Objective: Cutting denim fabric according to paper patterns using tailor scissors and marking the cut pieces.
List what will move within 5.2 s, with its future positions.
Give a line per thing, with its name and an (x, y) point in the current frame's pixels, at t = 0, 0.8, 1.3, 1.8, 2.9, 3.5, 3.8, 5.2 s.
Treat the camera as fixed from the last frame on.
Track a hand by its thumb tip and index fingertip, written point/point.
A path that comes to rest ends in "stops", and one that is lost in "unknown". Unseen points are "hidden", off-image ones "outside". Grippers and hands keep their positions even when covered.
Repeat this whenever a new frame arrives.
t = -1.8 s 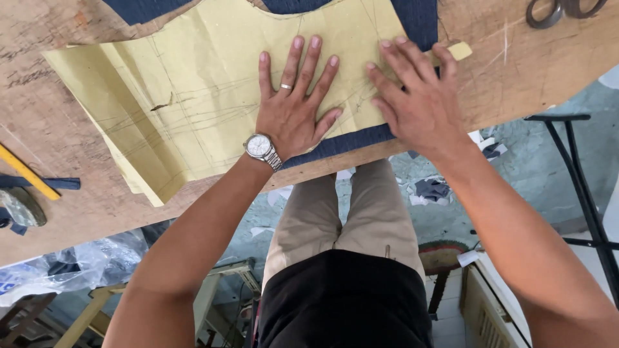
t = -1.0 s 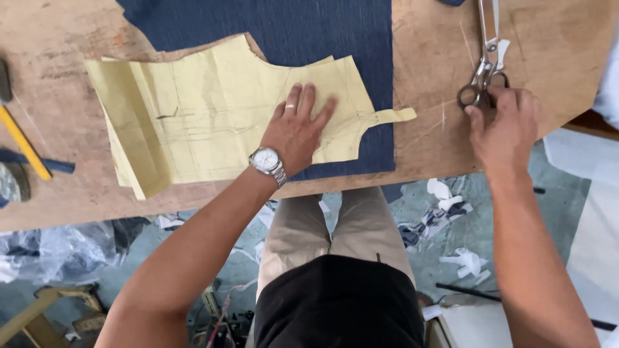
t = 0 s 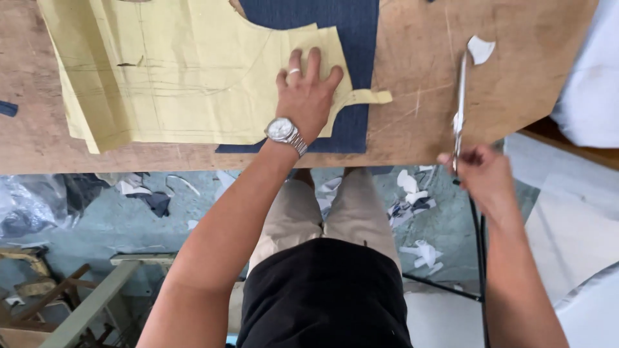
metal tailor scissors: (458, 121) (399, 162) (375, 124) (372, 121) (362, 64) (416, 24) outside (379, 52)
left hand: (322, 91)/(333, 72) (345, 105)/(335, 83) (352, 105)/(339, 71) (320, 92)/(335, 67) (321, 77)/(326, 53) (318, 73)/(316, 51) (319, 79)/(316, 53) (320, 88)/(315, 53)
right hand: (447, 162)/(455, 158) (402, 195)/(410, 199) (362, 167)/(386, 171) (369, 164)/(388, 169) (355, 113)/(378, 129) (445, 69)/(457, 63) (452, 30)/outside (393, 94)/(403, 101)

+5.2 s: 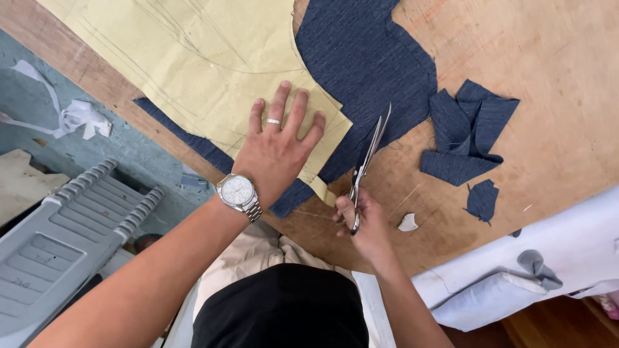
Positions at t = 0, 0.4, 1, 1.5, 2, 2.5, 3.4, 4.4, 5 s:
metal tailor scissors: (360, 172) (395, 175) (379, 134) (343, 115) (314, 107) (446, 134) (403, 169) stops
large blue denim fabric: (363, 53) (363, 53) (363, 53) (363, 53) (363, 53) (421, 75) outside stops
left hand: (294, 141)/(318, 114) (297, 144)/(320, 117) (306, 141)/(322, 115) (309, 147)/(328, 116) (313, 126)/(323, 114) (281, 128)/(318, 106) (226, 102)/(274, 77) (237, 93)/(274, 81) (235, 96)/(272, 81)
right hand: (338, 198)/(340, 203) (406, 214)/(408, 210) (398, 183)/(435, 176) (376, 162)/(417, 157) (351, 135)/(384, 135) (408, 134)/(426, 122) (371, 153)/(374, 149) (387, 138)/(397, 137) (365, 221)/(374, 223)

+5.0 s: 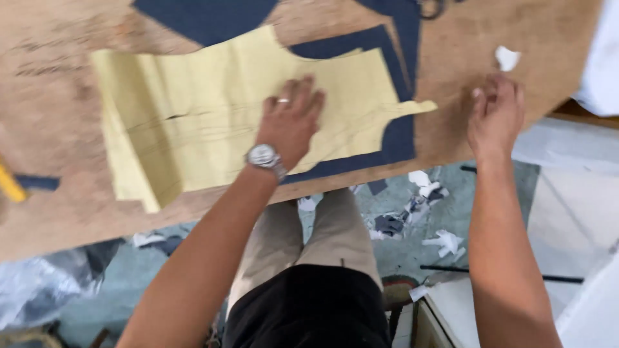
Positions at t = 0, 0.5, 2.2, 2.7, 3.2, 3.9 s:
metal tailor scissors: (432, 8) hidden outside (419, 28) (436, 88) (398, 194)
left hand: (314, 126)/(320, 93) (330, 138)/(317, 95) (326, 144)/(321, 91) (328, 132)/(330, 124) (345, 127)/(362, 120) (349, 125)/(363, 117)
right hand: (482, 89)/(490, 81) (491, 94)/(487, 96) (431, 10)/outside unknown

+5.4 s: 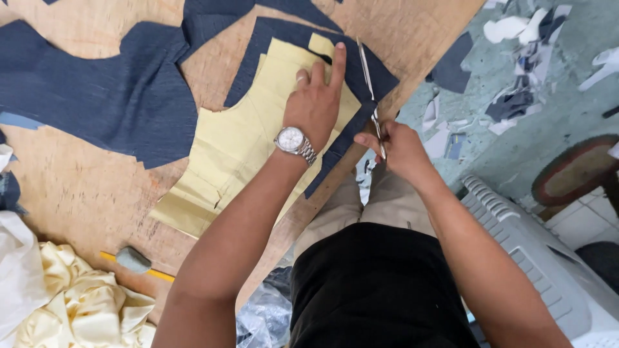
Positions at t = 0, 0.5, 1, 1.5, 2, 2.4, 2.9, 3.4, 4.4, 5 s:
metal tailor scissors: (374, 114) (460, 8) outside outside stops
left hand: (326, 88)/(340, 46) (322, 96)/(335, 69) (322, 102)/(333, 76) (314, 117)/(318, 92) (316, 119)/(311, 105) (215, 264)/(204, 260) (189, 288)/(177, 296) (179, 253)/(160, 252) (304, 173)/(277, 152) (293, 168)/(264, 158)
right hand: (358, 137)/(380, 148) (428, 40)/(462, 30) unknown

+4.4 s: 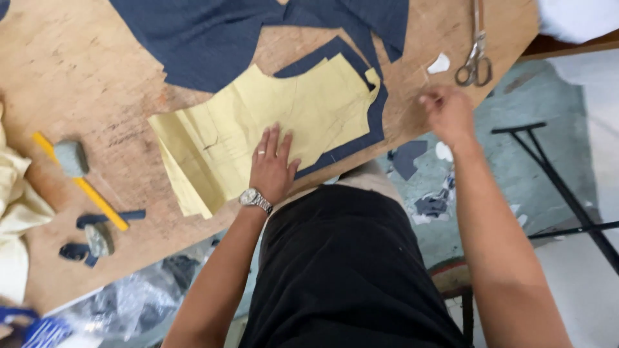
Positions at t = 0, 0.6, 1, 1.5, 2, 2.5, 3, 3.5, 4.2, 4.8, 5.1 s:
yellow ruler: (81, 182) (81, 182) (81, 182) (81, 182) (81, 182) (81, 182) (81, 182) (95, 165) (316, 105) (320, 98) (319, 99)
left hand: (299, 160)/(288, 132) (288, 154)/(268, 134) (289, 154)/(267, 136) (324, 136)/(316, 111) (326, 135)/(318, 111) (323, 138)/(318, 113) (300, 149)/(287, 125) (127, 177)/(108, 176) (328, 128)/(324, 133) (329, 123)/(318, 82) (328, 120)/(314, 76)
right hand: (423, 96)/(425, 90) (393, 103)/(392, 92) (361, 112)/(354, 100) (370, 104)/(361, 91) (438, 124)/(438, 103) (436, 122)/(435, 103) (452, 62)/(453, 54) (466, 90)/(460, 83) (431, 58)/(432, 46) (378, 77)/(390, 58) (372, 78)/(376, 76)

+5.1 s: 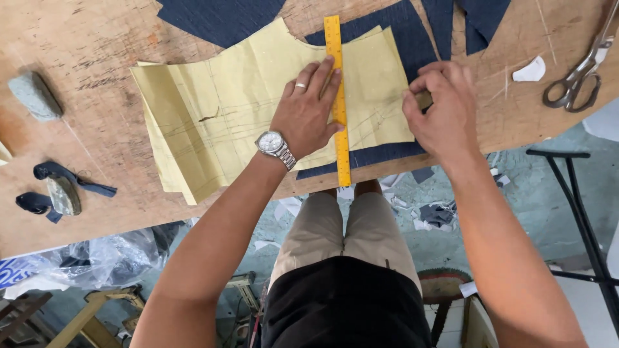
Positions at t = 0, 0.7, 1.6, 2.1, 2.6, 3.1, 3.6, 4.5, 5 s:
yellow paper pattern: (269, 108) (269, 108) (269, 108) (269, 108) (262, 108) (255, 110) (249, 118) stops
white tailor's chalk: (530, 70) (530, 70) (530, 70) (519, 79) (419, 60) (365, 67) (358, 75) (364, 105) (379, 101)
left hand: (344, 126)/(338, 70) (302, 113)/(285, 78) (345, 124)/(340, 75) (347, 127)/(336, 74) (347, 126)/(342, 69) (346, 126)/(342, 69) (341, 120)/(343, 73) (347, 119)/(343, 77) unknown
right hand: (412, 91)/(417, 90) (418, 80)/(435, 64) (419, 80)/(434, 64) (504, 85)/(520, 79) (418, 69)/(420, 72) (361, 72)/(365, 71) (357, 79)/(361, 78) (362, 108)/(363, 105) (371, 99)/(375, 101)

